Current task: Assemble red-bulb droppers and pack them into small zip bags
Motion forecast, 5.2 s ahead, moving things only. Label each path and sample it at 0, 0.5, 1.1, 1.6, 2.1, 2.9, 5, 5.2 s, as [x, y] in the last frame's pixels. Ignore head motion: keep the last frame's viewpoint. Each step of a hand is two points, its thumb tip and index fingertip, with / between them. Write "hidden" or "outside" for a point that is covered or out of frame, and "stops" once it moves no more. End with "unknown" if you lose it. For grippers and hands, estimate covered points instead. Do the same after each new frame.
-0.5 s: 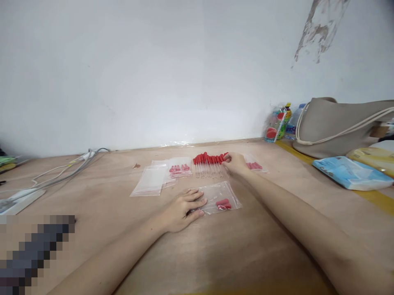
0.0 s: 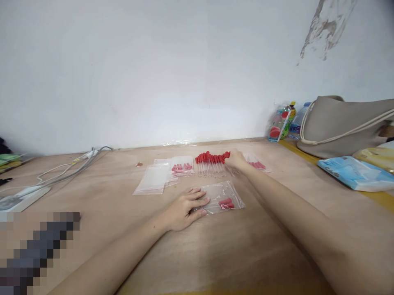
red-bulb dropper: [235, 160] [244, 177] [237, 187] [220, 198] [216, 200] stops
red-bulb dropper: hidden hidden hidden hidden [236, 162] [248, 173] [215, 196] [215, 196]
right hand: [228, 161]/[228, 156] [242, 176]/[249, 169] [244, 184]/[246, 181] [231, 194]/[230, 201] [229, 167]/[229, 166] [242, 172]/[251, 157] unknown

